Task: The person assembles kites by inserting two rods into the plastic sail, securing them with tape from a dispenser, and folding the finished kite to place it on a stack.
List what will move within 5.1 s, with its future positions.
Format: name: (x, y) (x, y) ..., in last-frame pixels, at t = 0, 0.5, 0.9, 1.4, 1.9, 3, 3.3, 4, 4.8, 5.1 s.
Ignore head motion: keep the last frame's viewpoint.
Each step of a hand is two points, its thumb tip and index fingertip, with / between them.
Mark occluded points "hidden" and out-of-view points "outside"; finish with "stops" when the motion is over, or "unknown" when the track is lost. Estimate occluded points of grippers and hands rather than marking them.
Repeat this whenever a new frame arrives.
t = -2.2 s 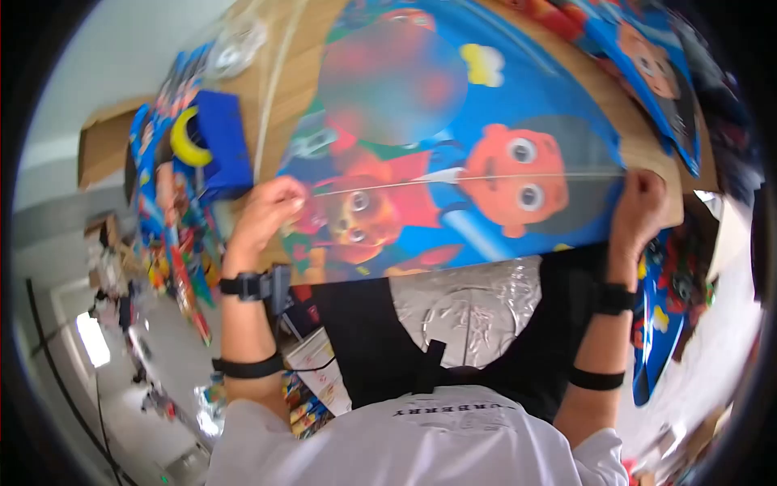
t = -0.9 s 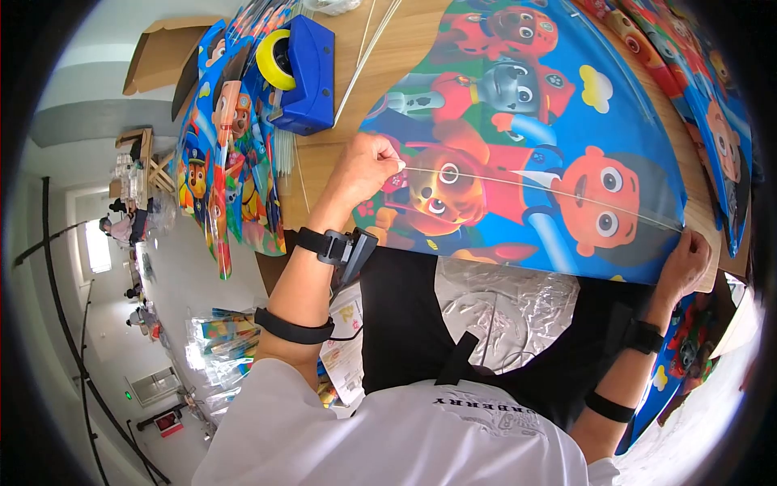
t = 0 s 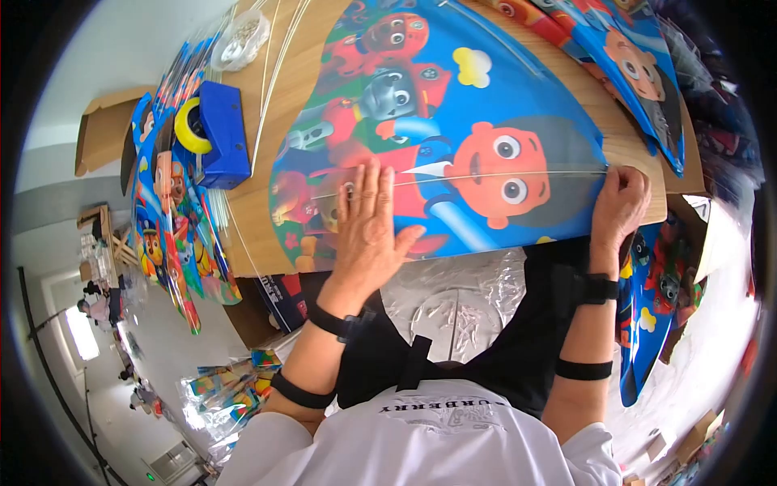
blue cartoon-print kite: (431, 152) (466, 154) (515, 134) (513, 116) (529, 117) (536, 117) (537, 118) (528, 197) (496, 180) (519, 177)
thin white kite rod: (461, 177) (489, 181) (568, 177) (576, 174) (588, 180) (584, 180) (584, 181) hidden hidden hidden
left hand: (416, 225)/(388, 167) (600, 234)/(612, 166) (599, 164)/(615, 154) (598, 163)/(616, 149) (610, 167)/(609, 159) (623, 179)/(621, 170) (624, 180)/(623, 171) (579, 104)/(596, 78) (470, 198)/(500, 143) (518, 177)/(553, 134)
right hand: (615, 169)/(619, 172) (622, 177)/(624, 179) (617, 184)/(624, 182) (609, 169)/(621, 178) (621, 178)/(634, 178) (629, 176)/(622, 179) (626, 172)/(613, 182) (556, 172)/(547, 195) (546, 195)/(533, 187) (592, 174)/(604, 109)

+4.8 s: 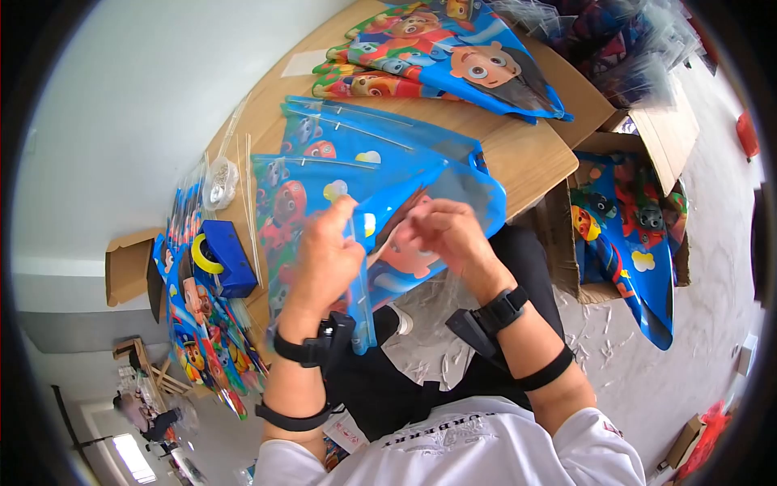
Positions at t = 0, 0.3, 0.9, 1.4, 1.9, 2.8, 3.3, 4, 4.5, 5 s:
blue cartoon-print kite: (370, 225) (363, 217) (363, 220) (339, 232) (335, 241) (334, 240) (326, 225) (346, 216) (332, 211) (337, 206)
piece of clear tape: hidden hidden hidden hidden (219, 286) (317, 238) (436, 186) (458, 191) (457, 195) (456, 187)
left hand: (350, 242)/(356, 204) (339, 219)/(365, 184) (346, 165)/(353, 154) (288, 207)/(285, 207) (214, 284)/(215, 285) (245, 301)/(245, 304) (428, 180)/(425, 182) (457, 184)/(452, 184) (455, 195)/(452, 190) (449, 189)/(444, 187)
right hand: (420, 216)/(410, 216) (431, 184)/(424, 135) (444, 193)/(446, 194) (450, 191)/(450, 193) (453, 192)/(457, 192) (458, 192)/(463, 190) (453, 198)/(453, 195) (455, 194)/(452, 197) (453, 195)/(452, 202) (463, 196)/(465, 197)

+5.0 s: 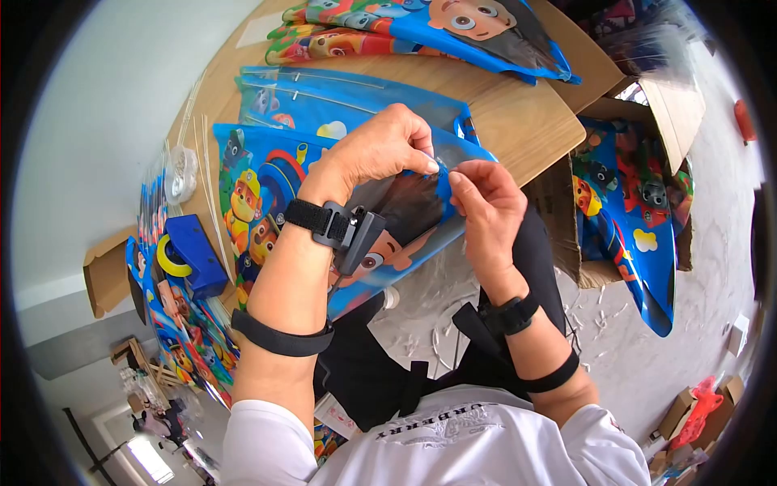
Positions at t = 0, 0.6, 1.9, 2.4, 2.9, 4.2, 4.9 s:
blue cartoon-print kite: (291, 200) (292, 200) (314, 194) (311, 191) (308, 193) (318, 17) outside
left hand: (431, 168)/(424, 165) (429, 172)/(427, 162) (437, 158)/(432, 164) (434, 165)/(428, 167) (426, 148)/(423, 159) (268, 277)/(263, 260) (230, 227)/(218, 224)
right hand: (449, 177)/(452, 178) (446, 172)/(450, 168) (439, 168)/(441, 175) (439, 169)/(441, 174) (437, 159)/(437, 172) outside (469, 37)/(478, 19)

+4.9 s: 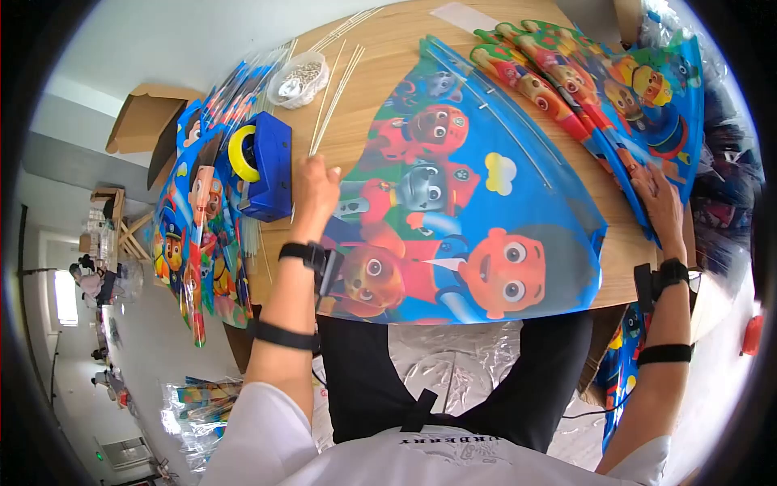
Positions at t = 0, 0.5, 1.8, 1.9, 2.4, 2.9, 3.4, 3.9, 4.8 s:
blue cartoon-print kite: (643, 115) (658, 146) stops
blue cartoon-print kite: (455, 219) (459, 223) (452, 222) (447, 222) (459, 216) (473, 206) (470, 210) stops
thin white kite rod: (334, 103) (337, 106) (449, 191) (444, 187) (426, 186) (497, 229) (495, 209) (496, 207) (498, 213)
left hand: (339, 171)/(327, 158) (311, 168)/(309, 168) (365, 268)/(362, 266) (361, 268)/(358, 266) (347, 262)/(344, 259) (381, 266)/(382, 264) (392, 255)/(392, 250) stops
right hand: (640, 180)/(649, 170) (601, 246)/(607, 241) (536, 208)/(557, 189) (532, 189)/(549, 182) (544, 189)/(546, 173) (585, 275)/(596, 251) (596, 250)/(615, 235) (563, 275)/(573, 262) (542, 324)/(575, 286)

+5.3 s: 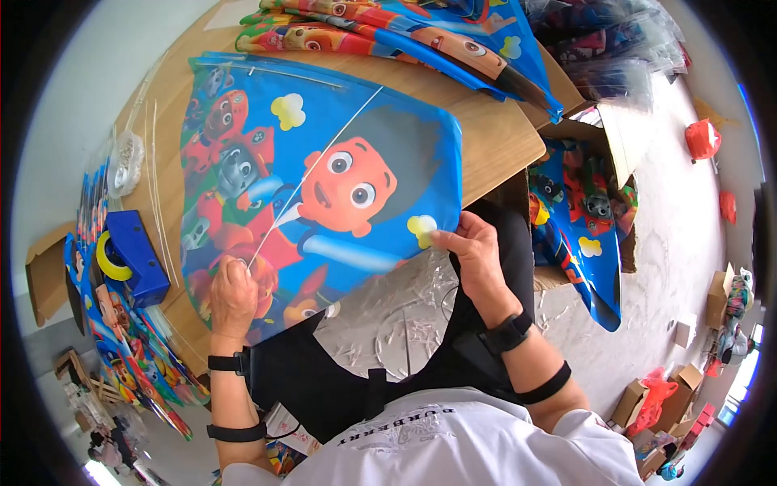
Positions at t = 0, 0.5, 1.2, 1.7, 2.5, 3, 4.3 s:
thin white kite rod: (308, 173) (309, 174) (341, 203) (353, 199) (328, 212) (330, 206) (334, 205)
left hand: (245, 273)/(241, 269) (245, 274)/(241, 270) (249, 276)/(247, 273) (260, 272)/(255, 270) (283, 252)/(274, 238) (320, 212)/(317, 204) (316, 214)/(315, 204)
right hand: (438, 234)/(440, 219) (480, 209)/(484, 218) (445, 192)/(453, 161) (440, 182)/(440, 143) stops

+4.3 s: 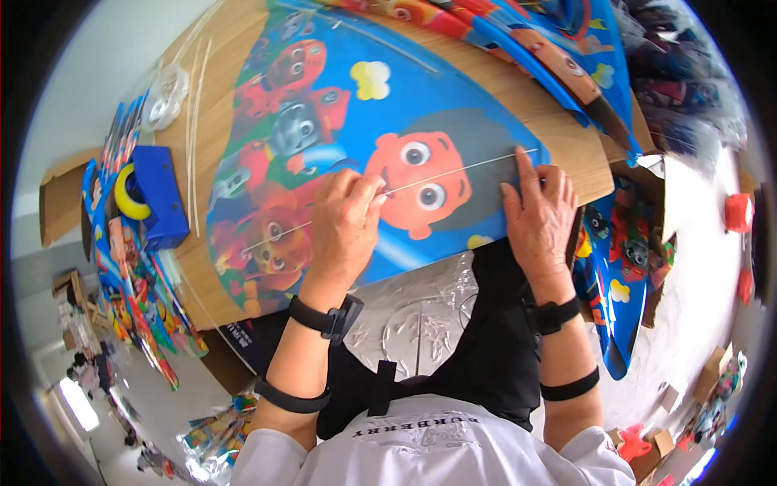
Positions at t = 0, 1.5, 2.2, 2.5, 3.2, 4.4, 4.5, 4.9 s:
blue cartoon-print kite: (352, 164) (349, 173) (316, 173) stops
thin white kite rod: (395, 190) (376, 187) (342, 207) stops
thin white kite rod: hidden (184, 330) (189, 369) (188, 382) (199, 372) (182, 365) (182, 357) (203, 336)
left hand: (375, 195)/(378, 185) (299, 274)/(257, 241) (265, 398)/(269, 404) (185, 360)/(186, 356) (133, 269)/(138, 275) (275, 449)/(274, 448) (275, 447)/(275, 446) (281, 436)/(283, 437)
right hand: (509, 189)/(523, 152) (508, 184)/(518, 145) (226, 365)/(235, 371) (237, 383)/(245, 392) (231, 377)/(240, 386) (145, 246)/(149, 251) (144, 247)/(148, 249) (149, 255)/(156, 258)

